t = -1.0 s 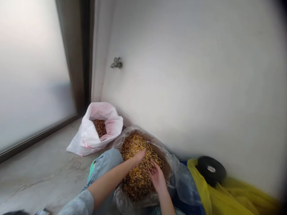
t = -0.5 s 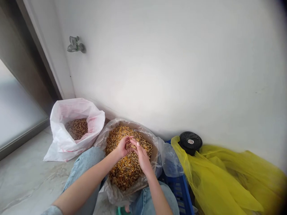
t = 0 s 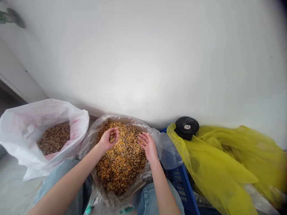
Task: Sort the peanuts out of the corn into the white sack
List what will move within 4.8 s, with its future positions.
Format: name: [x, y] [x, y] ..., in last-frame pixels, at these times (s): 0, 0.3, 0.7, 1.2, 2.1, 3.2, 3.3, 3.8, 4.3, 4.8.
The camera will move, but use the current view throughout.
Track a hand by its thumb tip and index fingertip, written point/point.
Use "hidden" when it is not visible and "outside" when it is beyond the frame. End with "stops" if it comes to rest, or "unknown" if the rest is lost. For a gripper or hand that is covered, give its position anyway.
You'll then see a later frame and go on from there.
handful of peanuts: [113, 137] [116, 134] [116, 136] [119, 137] [121, 138] [126, 143] [127, 144] [129, 146] [129, 145] [129, 143]
left hand: [115, 130]/[116, 129] [118, 127]/[119, 125] [119, 129]/[120, 128] [121, 129]/[123, 128] [124, 131]/[125, 129] unknown
right hand: [147, 134]/[143, 133] [139, 142]/[138, 141] [124, 155]/[130, 143] [126, 154]/[125, 152] [141, 136]/[138, 135] [139, 133]/[134, 131] [142, 133]/[139, 133] [146, 134]/[142, 129] stops

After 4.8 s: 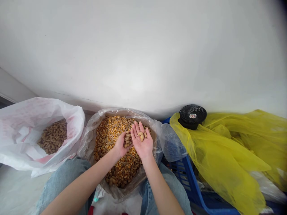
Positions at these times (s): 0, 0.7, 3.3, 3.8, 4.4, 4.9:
left hand: [127, 133]/[129, 133] [124, 130]/[128, 129] [55, 126]/[58, 126] [108, 124]/[109, 123] [114, 126]/[116, 125] [113, 129]/[114, 129]
right hand: [146, 128]/[141, 123] [144, 128]/[140, 124] [145, 131]/[140, 129] [122, 151]/[118, 145] [122, 155]/[115, 150] [119, 146]/[119, 140]

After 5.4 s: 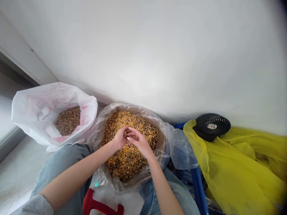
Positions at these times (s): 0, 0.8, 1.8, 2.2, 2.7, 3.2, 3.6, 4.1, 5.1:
handful of peanuts: [126, 134] [122, 130] [117, 128] [117, 129] [119, 129] [122, 129] [123, 130] [124, 130] [129, 140]
handful of peanuts: hidden hidden hidden hidden [130, 140] [142, 134] [141, 134] [141, 134] [137, 134]
left hand: [128, 128]/[129, 130] [123, 123]/[125, 123] [118, 122]/[120, 121] [119, 122]/[120, 122] [121, 123]/[122, 122] [124, 124]/[125, 123] [125, 125]/[126, 124] [125, 125]/[126, 125] [132, 134]/[132, 134]
right hand: [130, 139]/[128, 129] [122, 152]/[117, 144] unknown

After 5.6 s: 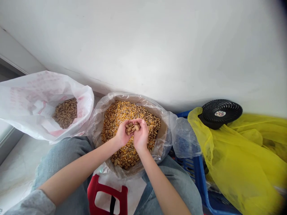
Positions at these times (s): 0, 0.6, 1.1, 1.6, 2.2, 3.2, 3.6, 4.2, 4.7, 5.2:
handful of peanuts: [130, 128] [129, 127] [125, 123] [126, 122] [125, 123] [132, 124] [131, 125] [129, 121] stops
left hand: [129, 122]/[132, 122] [130, 120]/[131, 120] [126, 117]/[127, 116] [126, 116]/[128, 116] [125, 117]/[127, 116] [131, 117]/[133, 118] [130, 116]/[132, 116] [128, 114]/[129, 113] stops
right hand: [143, 122]/[138, 121] [150, 122]/[139, 122] [136, 134]/[134, 127] [134, 151]/[129, 144] [135, 147]/[132, 145] [152, 121]/[145, 120] [144, 122]/[131, 120] [158, 115]/[153, 114] [145, 151]/[147, 138] [141, 150]/[145, 140]

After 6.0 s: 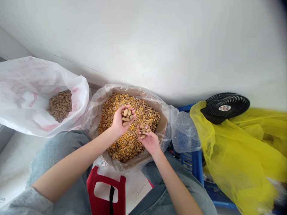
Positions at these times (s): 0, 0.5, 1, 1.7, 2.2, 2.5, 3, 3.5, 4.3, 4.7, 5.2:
handful of peanuts: [127, 116] [126, 115] [94, 102] hidden hidden hidden hidden hidden hidden hidden hidden
handful of peanuts: [143, 131] [145, 126] [138, 124] [139, 124] [136, 125] [136, 123] [138, 122] [138, 120] [136, 114] stops
left hand: [127, 108]/[128, 107] [126, 107]/[128, 107] [89, 95]/[90, 92] [111, 108]/[115, 107] [132, 114]/[135, 115] [133, 110]/[137, 110] [133, 109]/[138, 110] [136, 109]/[138, 111] [133, 105]/[135, 106] stops
right hand: [146, 134]/[147, 128] [150, 131]/[151, 126] [143, 127]/[145, 123] [144, 128]/[145, 124] [137, 132]/[138, 128] [139, 125]/[139, 115] [149, 121]/[142, 115] [152, 117]/[146, 114] [140, 129]/[142, 123] [149, 156]/[146, 157] [142, 149]/[145, 142]

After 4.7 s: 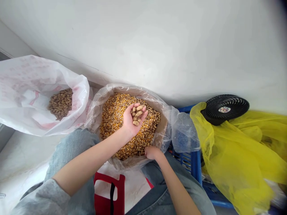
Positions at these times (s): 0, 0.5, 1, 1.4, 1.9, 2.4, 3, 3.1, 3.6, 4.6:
handful of peanuts: [137, 114] [136, 114] [137, 113] [137, 113] [137, 114] [137, 113] [138, 114] [138, 114] [134, 114] [27, 94]
handful of peanuts: hidden hidden hidden hidden hidden hidden [144, 137] [145, 137] [145, 134] [135, 131]
left hand: [134, 105]/[137, 106] [133, 105]/[136, 105] [134, 105]/[137, 106] [134, 105]/[137, 106] [135, 105]/[137, 106] [135, 105]/[137, 105] [136, 105]/[138, 106] [136, 106]/[139, 106] [133, 105]/[136, 105] [20, 97]/[24, 84]
right hand: [148, 156]/[146, 157] [141, 148]/[145, 142] [138, 157]/[144, 142] [139, 156]/[143, 144] [141, 152]/[144, 144] [140, 150]/[142, 143] [143, 139]/[140, 131] [145, 138]/[141, 131] [146, 132]/[144, 128] [137, 126]/[134, 123]

